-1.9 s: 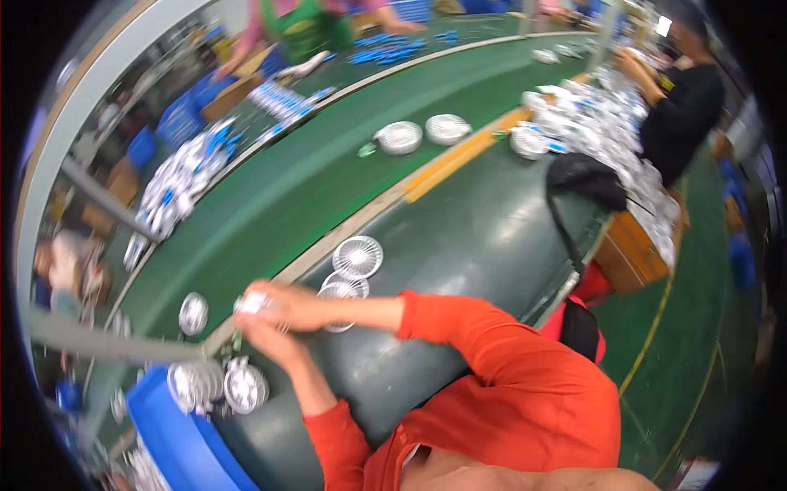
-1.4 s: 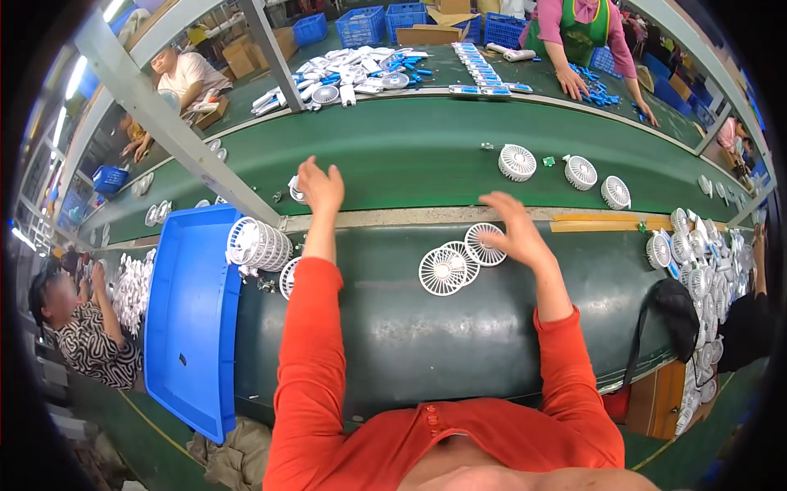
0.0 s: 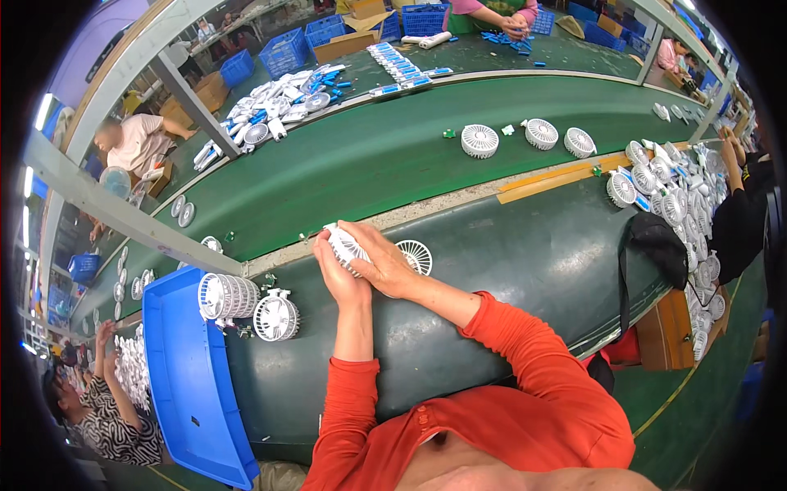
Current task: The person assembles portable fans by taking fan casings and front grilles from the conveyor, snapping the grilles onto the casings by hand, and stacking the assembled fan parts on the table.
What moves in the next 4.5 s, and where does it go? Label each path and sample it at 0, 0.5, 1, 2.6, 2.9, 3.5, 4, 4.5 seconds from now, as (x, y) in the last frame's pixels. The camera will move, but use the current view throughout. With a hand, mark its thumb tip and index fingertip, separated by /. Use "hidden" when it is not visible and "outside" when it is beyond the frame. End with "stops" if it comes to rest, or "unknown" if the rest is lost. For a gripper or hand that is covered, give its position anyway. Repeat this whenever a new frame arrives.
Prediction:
white fan casing: (344, 250) (343, 241) (423, 161) stops
white fan casing: (275, 318) (275, 318) (281, 315) (330, 283) (343, 267) (411, 177) (440, 169) (440, 169)
white fan casing: (210, 245) (210, 245) (210, 245) (210, 245) (210, 245) (210, 245) (282, 228) (332, 254)
round white fan grille: (349, 248) (365, 232) hidden hidden hidden hidden hidden hidden
round white fan grille: (409, 260) (409, 260) (392, 274) (329, 287) (335, 267) hidden hidden hidden
round white fan grille: (416, 255) (416, 255) (416, 255) (416, 255) (416, 255) (416, 255) (407, 267) (350, 245)
left hand: (318, 243)/(330, 231) (341, 238)/(334, 228) (263, 305)/(263, 293) (336, 286)/(313, 274) (328, 274)/(307, 258) (296, 213)/(282, 193) (277, 217)/(274, 212) (313, 246)/(328, 232)
right hand: (348, 266)/(344, 224) (359, 226)/(358, 202) (406, 291)/(389, 253) (332, 275)/(318, 257) (340, 267)/(325, 242) (396, 195)/(407, 164) (405, 291)/(389, 258) (342, 275)/(334, 232)

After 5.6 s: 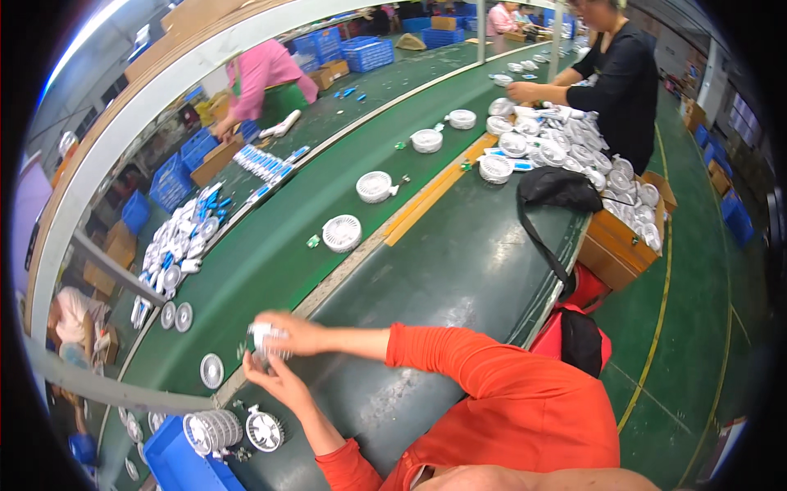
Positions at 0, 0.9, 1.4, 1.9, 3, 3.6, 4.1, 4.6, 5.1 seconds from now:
white fan casing: (268, 340) (306, 248) stops
round white fan grille: (183, 317) (183, 317) (183, 317) (183, 317) (183, 317) (183, 317) (183, 317) (207, 285) (194, 281)
left hand: (261, 360)/(247, 353) outside outside outside outside/(276, 488) outside (300, 353)/(299, 349) (317, 351)/(313, 347) (320, 351)/(314, 347)
right hand: (265, 347)/(254, 322) (293, 321)/(289, 319) (293, 320)/(291, 319) (294, 317)/(293, 316) (297, 309)/(294, 309) (301, 302)/(296, 301) (293, 299)/(285, 293) (242, 268)/(231, 242) (218, 265)/(213, 242)

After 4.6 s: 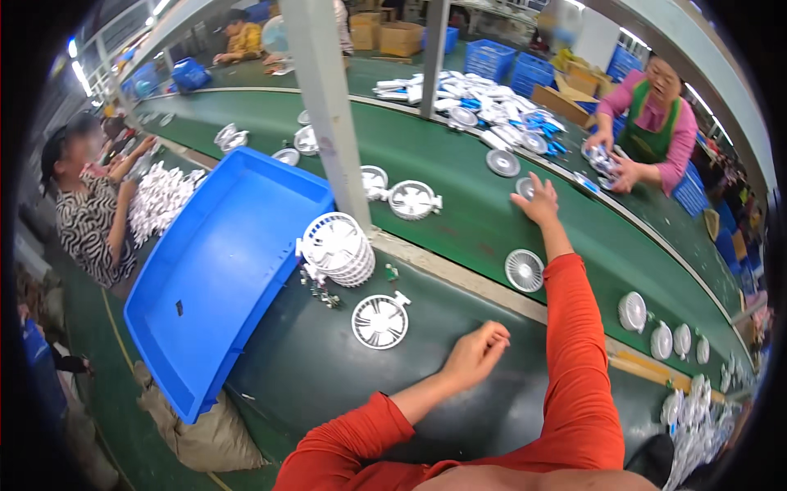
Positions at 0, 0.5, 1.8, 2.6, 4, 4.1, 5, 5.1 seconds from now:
white fan casing: (371, 183) (371, 183) (371, 183) (425, 202) (307, 304) stops
white fan casing: (412, 199) (412, 199) (412, 199) (475, 230) (387, 336) (390, 340) (468, 370) (471, 367)
round white fan grille: (524, 270) (524, 270) (554, 300) (534, 335) (523, 339) stops
round white fan grille: (526, 189) (505, 161) (556, 295) (547, 339) (548, 368) (562, 378) (490, 399) (496, 397)
round white fan grille: (502, 162) (503, 162) (553, 294) (528, 329) (518, 323) stops
left hand: (501, 341)/(502, 333) (502, 344)/(503, 335) (499, 332)/(500, 323) (447, 214)/(448, 206) (368, 305)/(364, 293) (371, 302)/(363, 297) (415, 303)/(460, 303) (414, 304)/(459, 301)
right hand: (512, 197)/(530, 173) (498, 166)/(515, 149) (543, 299)/(560, 272) (506, 343)/(528, 307) (516, 345)/(523, 323) (528, 344)/(532, 327) (440, 378)/(458, 333) (444, 381)/(464, 329)

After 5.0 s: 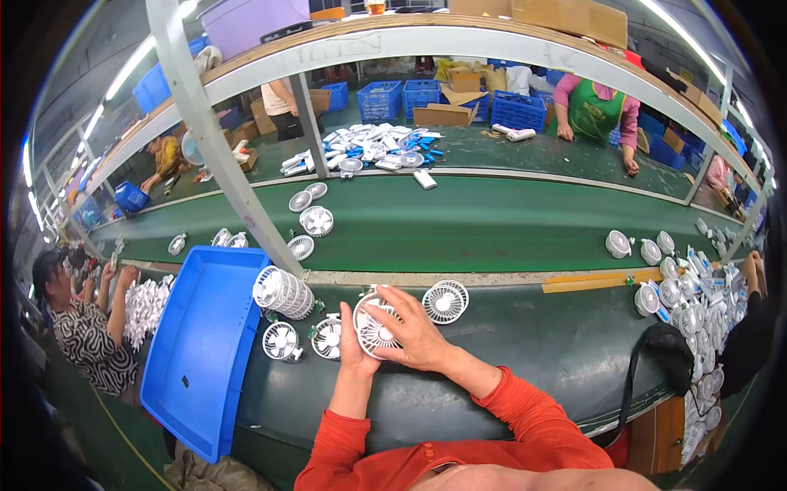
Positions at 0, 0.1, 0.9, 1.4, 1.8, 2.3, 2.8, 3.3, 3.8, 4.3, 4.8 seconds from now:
white fan casing: (330, 338) (330, 338) (330, 338) (330, 338) (330, 338) (330, 338) (330, 338) (330, 338) (330, 338) (342, 349) (347, 335)
white fan casing: (375, 324) (375, 321) (385, 305) (474, 252) (560, 239) stops
white fan casing: (316, 221) (316, 221) (316, 221) (316, 221) (357, 212) (419, 245) (411, 273) (415, 278) (483, 252) (507, 249) (507, 249)
round white fan grille: (380, 328) (380, 324) (391, 303) hidden hidden hidden hidden hidden hidden hidden hidden
round white fan grille: (448, 298) (448, 298) (448, 298) (448, 298) (443, 306) (436, 265) (422, 276) (426, 273) hidden hidden hidden
round white fan grille: (299, 248) (299, 248) (299, 248) (299, 248) (299, 248) (299, 248) (299, 248) (299, 248) (299, 248) (400, 243) (426, 260)
left hand: (340, 304)/(375, 294) (341, 305)/(374, 293) (383, 317)/(377, 299) (365, 236)/(352, 232) (345, 229)/(335, 232) (397, 248)/(406, 243) (399, 261)/(418, 256) (422, 279)/(410, 263) (382, 304)/(370, 283) (335, 335)/(331, 332) (339, 318)/(331, 319)
right hand: (377, 349)/(368, 308) (379, 350)/(370, 303) (396, 314)/(388, 288) (468, 258)/(485, 233) (439, 332)/(430, 304) (431, 264)/(436, 247) (416, 297)/(420, 255) (431, 272)/(415, 261) (470, 249)/(486, 228) (379, 270)/(382, 250) (397, 261)/(405, 253)

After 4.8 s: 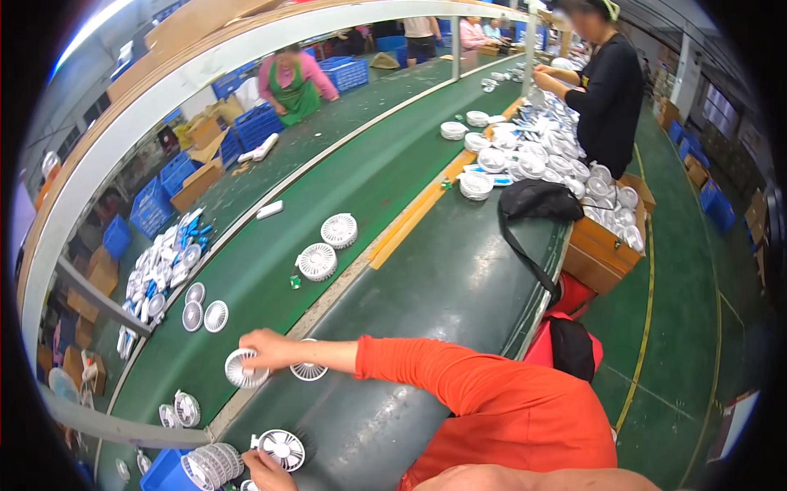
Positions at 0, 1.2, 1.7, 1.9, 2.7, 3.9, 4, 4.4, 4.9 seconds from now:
white fan casing: (280, 450) (262, 443) (290, 291) (303, 273) (347, 213) stops
white fan casing: (170, 416) (170, 416) (170, 416) (170, 416) (170, 416) (202, 376) (205, 385) hidden hidden
white fan casing: (186, 409) (186, 409) (186, 409) (186, 409) (186, 409) (237, 344) (234, 349) (253, 381) (260, 387)
round white fan grille: (246, 367) (269, 434) (268, 304) hidden hidden hidden hidden hidden hidden
round white fan grille: (192, 315) (192, 315) (192, 315) (192, 315) (214, 302) (279, 285) (278, 293) (308, 327) (330, 355)
pair of white fan grilles: (215, 315) (215, 315) (215, 315) (215, 315) (215, 315) (290, 288) (289, 297) (317, 334) (339, 362)
left hand: (261, 446)/(259, 450) (262, 425)/(239, 423) (301, 379)/(265, 375) (299, 377)/(283, 372) (307, 380)/(293, 373) (236, 369)/(228, 356) (228, 371)/(225, 365) (245, 407)/(242, 401) (308, 415)/(331, 380)
right hand: (245, 365)/(245, 352) (251, 420)/(257, 441) (277, 311)/(272, 282) (284, 262)/(277, 232) (230, 288)/(228, 265) (289, 277)/(300, 259) (286, 282)/(295, 274) (289, 327)/(294, 313) (302, 349)/(302, 333)

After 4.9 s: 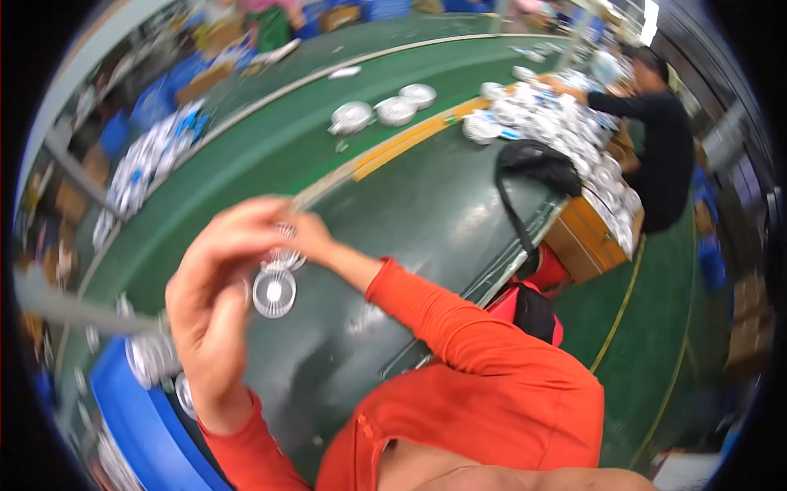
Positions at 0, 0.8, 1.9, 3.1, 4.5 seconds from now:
white fan casing: (212, 283) (222, 296) (222, 296) (222, 296) (222, 278)
round white fan grille: (280, 249) (265, 248) (267, 259) (262, 259) (192, 296)
pair of white fan grilles: (287, 257) (270, 253) (278, 250) (278, 252) (271, 251)
left hand: (231, 295)/(261, 255) (502, 411)/(529, 374) (543, 460)/(543, 436) outside (194, 292)/(211, 263)
right hand: (261, 247)/(265, 232) (259, 231)/(267, 216) (277, 222)/(280, 212) (285, 268)/(271, 224) (235, 303)/(199, 264)

